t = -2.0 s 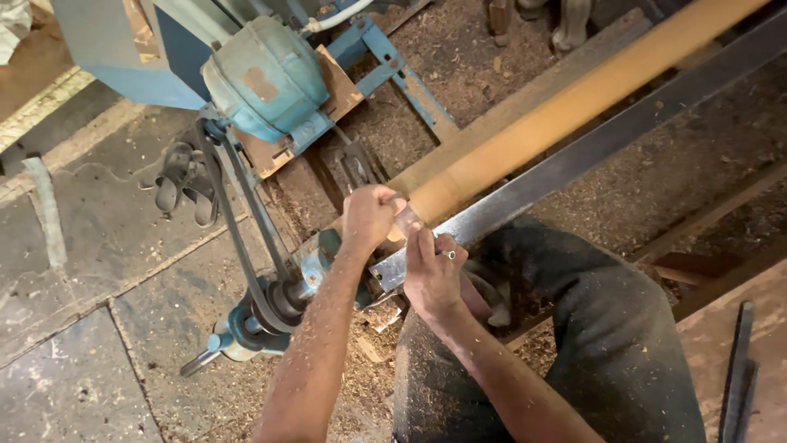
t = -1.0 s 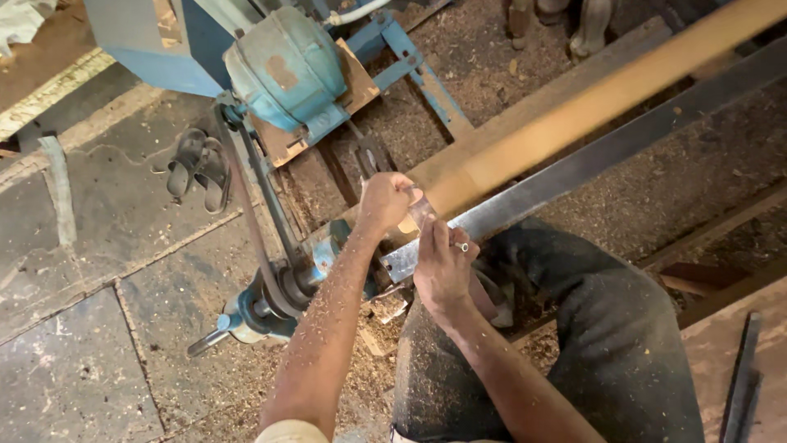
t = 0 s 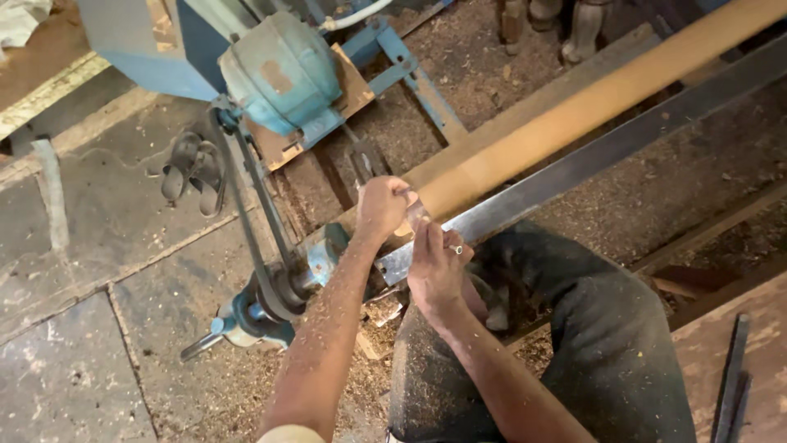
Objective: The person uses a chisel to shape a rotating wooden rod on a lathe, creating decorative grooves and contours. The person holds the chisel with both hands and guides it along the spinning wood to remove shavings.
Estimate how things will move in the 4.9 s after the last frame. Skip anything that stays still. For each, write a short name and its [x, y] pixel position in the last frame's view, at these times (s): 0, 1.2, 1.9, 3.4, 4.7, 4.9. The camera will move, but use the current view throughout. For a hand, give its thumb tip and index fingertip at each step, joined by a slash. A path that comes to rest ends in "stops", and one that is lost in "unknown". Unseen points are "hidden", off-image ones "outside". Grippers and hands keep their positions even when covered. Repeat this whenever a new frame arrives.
reddish sandpaper strip: [418, 214] [467, 299] [469, 298] [430, 318] [410, 299] [410, 299]
left hand: [415, 194]/[408, 191] [403, 207]/[405, 209] [404, 208]/[409, 204] [379, 224]/[378, 218] [394, 212]/[386, 200] [391, 210]/[384, 202]
right hand: [422, 249]/[426, 220] [409, 257]/[410, 229] [410, 253]/[411, 223] [397, 244]/[403, 250] [387, 232]/[406, 243] [383, 233]/[395, 236]

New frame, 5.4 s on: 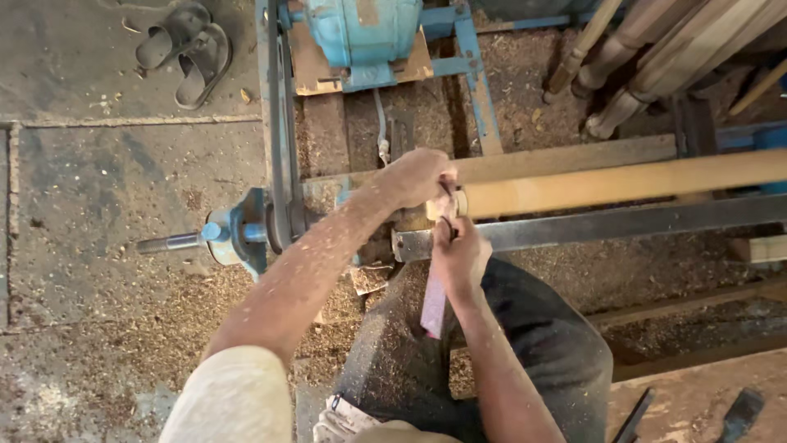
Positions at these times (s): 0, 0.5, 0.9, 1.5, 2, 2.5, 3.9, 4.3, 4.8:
reddish sandpaper strip: [434, 295] [432, 314] [433, 294] [428, 290] [461, 209] [476, 297] [463, 315] [461, 308] [458, 306]
left hand: [444, 194]/[448, 190] [431, 192]/[434, 187] [437, 192]/[440, 188] [443, 199]/[442, 180] [473, 190]/[467, 181] [445, 193]/[438, 190] [462, 205]/[461, 195] [463, 205]/[461, 196] [467, 205]/[470, 191]
right hand: [442, 217]/[443, 221] [432, 221]/[443, 229] [440, 219]/[447, 229] [437, 218]/[441, 228] [456, 226]/[466, 211] [447, 238]/[460, 209] [461, 227]/[459, 246] [467, 222]/[467, 241] [472, 223]/[470, 231]

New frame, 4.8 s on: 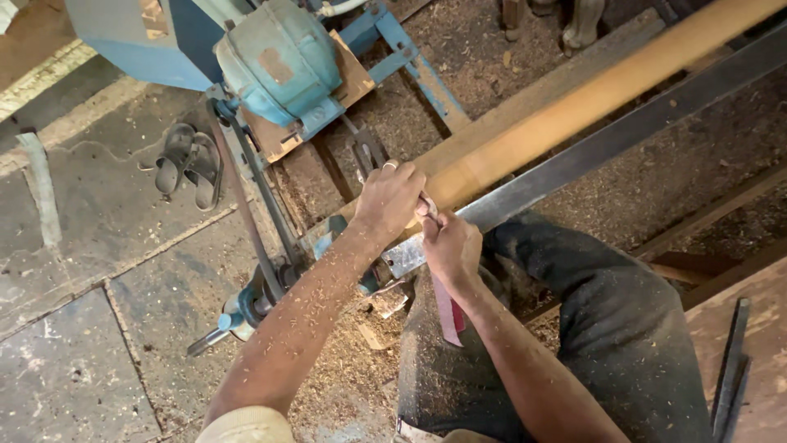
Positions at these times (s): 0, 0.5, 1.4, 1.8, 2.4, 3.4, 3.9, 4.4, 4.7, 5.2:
reddish sandpaper strip: [445, 305] [439, 303] [483, 286] [487, 288] [481, 290] [476, 293] [479, 285] [459, 295] [455, 301] [449, 301]
left hand: [419, 203]/[415, 188] [419, 197]/[419, 181] [415, 195]/[406, 201] [407, 202]/[407, 207] [414, 209]/[415, 202] [405, 198]/[409, 199] [398, 209]/[402, 196] [406, 215]/[401, 210] [403, 193]/[405, 190] [409, 193]/[409, 180]
right hand: [429, 218]/[434, 226] [430, 215]/[439, 227] [428, 234]/[429, 211] [421, 240]/[424, 214] [422, 242]/[423, 215] [415, 252]/[420, 218] [412, 248]/[413, 226] [412, 234]/[419, 249] [418, 217]/[425, 228] [427, 215]/[434, 233]

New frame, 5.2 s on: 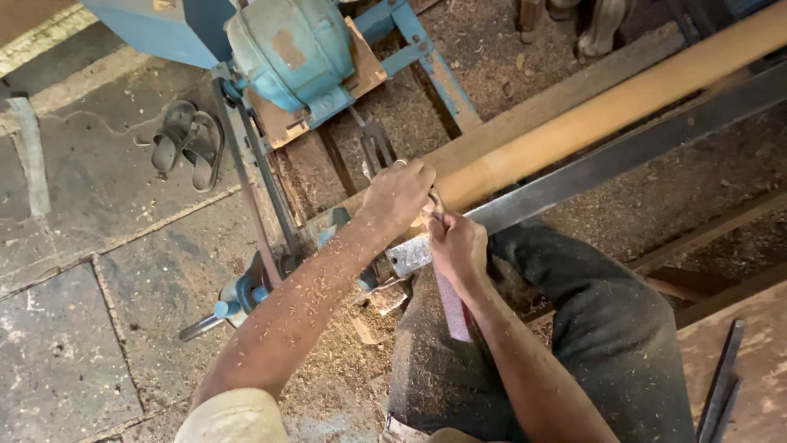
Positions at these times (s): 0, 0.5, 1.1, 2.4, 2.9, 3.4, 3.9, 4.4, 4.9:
reddish sandpaper strip: [453, 305] [446, 304] [446, 294] [429, 202] [487, 285] [486, 283] [495, 283] [495, 280] hidden
left hand: [419, 194]/[419, 180] [428, 201]/[425, 184] [428, 205]/[429, 183] [429, 186]/[419, 175] [424, 187]/[412, 182] [419, 197]/[415, 199] [418, 197]/[423, 190] [418, 192]/[424, 186] [410, 186]/[406, 185]
right hand: [435, 217]/[441, 235] [436, 214]/[439, 218] [434, 209]/[440, 224] [436, 234]/[441, 206] [435, 233]/[439, 210] [432, 240]/[435, 209] [435, 234]/[436, 215] [436, 238]/[435, 212] [566, 262]/[560, 242]

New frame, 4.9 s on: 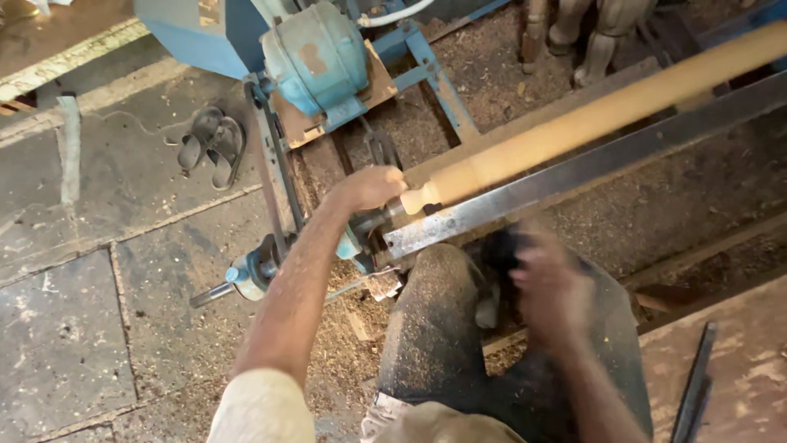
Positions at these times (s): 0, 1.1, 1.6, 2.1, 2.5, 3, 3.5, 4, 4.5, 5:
reddish sandpaper strip: hidden [706, 335] outside outside hidden hidden hidden hidden hidden hidden
long narrow steel chisel: [694, 381] hidden outside [691, 369] [750, 328] [494, 269] [477, 269] [477, 270] [473, 272] [475, 277]
left hand: [403, 190]/[399, 190] [484, 294]/[481, 274] [597, 368]/[597, 348] [564, 364]/[567, 348] [577, 356]/[579, 369] [475, 325]/[482, 324] [455, 243]/[461, 228] [457, 242]/[461, 227] [458, 242]/[462, 225] [462, 243]/[475, 220]
right hand: [538, 260]/[534, 244] [725, 392]/[741, 364] outside [668, 412]/[683, 394] [626, 373]/[607, 342] [519, 312]/[505, 320] [500, 310]/[495, 283] [500, 309]/[495, 280] [493, 315]/[492, 284] [484, 312]/[489, 282]

